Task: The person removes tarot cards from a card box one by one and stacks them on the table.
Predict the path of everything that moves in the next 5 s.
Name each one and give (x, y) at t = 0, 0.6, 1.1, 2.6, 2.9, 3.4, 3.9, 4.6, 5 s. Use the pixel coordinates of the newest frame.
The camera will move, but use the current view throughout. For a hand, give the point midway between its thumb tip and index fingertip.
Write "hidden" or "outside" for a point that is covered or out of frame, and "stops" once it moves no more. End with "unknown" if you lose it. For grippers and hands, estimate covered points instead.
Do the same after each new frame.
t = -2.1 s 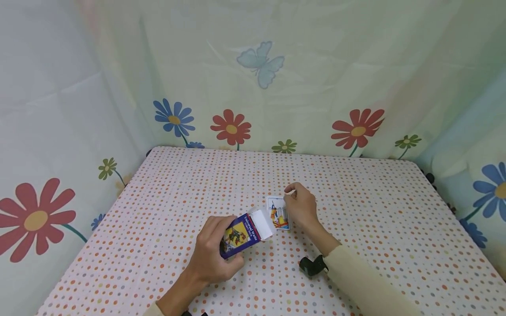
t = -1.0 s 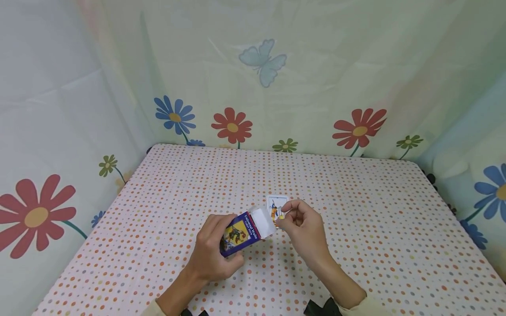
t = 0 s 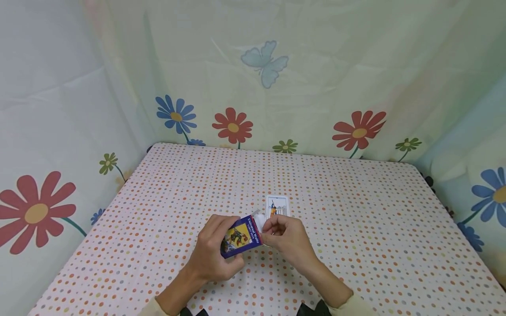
tarot card with dark blue stripes and white figure: hidden (260, 226) (262, 224) (265, 215) (264, 211) (276, 206) (279, 207) (278, 210) (277, 212)
right hand: (273, 235) (276, 236) (284, 231) (291, 213) (291, 206) (298, 192) (296, 191) (296, 194) (294, 197)

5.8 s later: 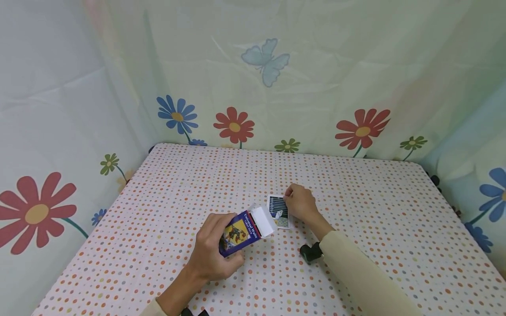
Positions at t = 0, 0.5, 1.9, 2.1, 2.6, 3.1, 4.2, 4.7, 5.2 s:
right hand: (297, 197) (300, 193) (289, 216) (287, 221) (283, 226) (274, 230) (280, 233) (281, 230) (285, 226)

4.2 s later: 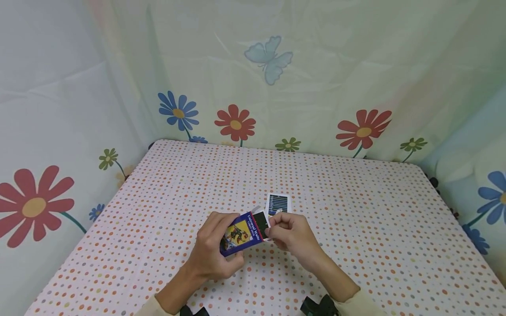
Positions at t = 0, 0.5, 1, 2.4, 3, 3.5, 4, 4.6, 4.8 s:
tarot card with black sky and red figure: (262, 224) (263, 222) (264, 218) (276, 204) (278, 203) (279, 206) stops
right hand: (280, 231) (281, 228) (285, 224) (299, 191) (300, 189) (297, 190) (295, 192) stops

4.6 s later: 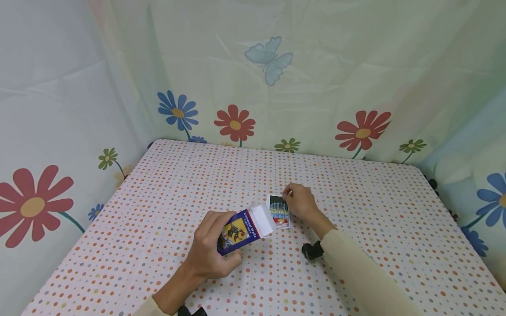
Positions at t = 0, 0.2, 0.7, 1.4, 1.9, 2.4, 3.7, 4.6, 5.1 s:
purple tarot card box: (238, 231) (238, 231) (237, 231) (238, 231) (238, 231) (238, 226) (230, 200) stops
right hand: (295, 196) (295, 196) (294, 196) (296, 191) (292, 194) (292, 197) (289, 201) (285, 210) (287, 200)

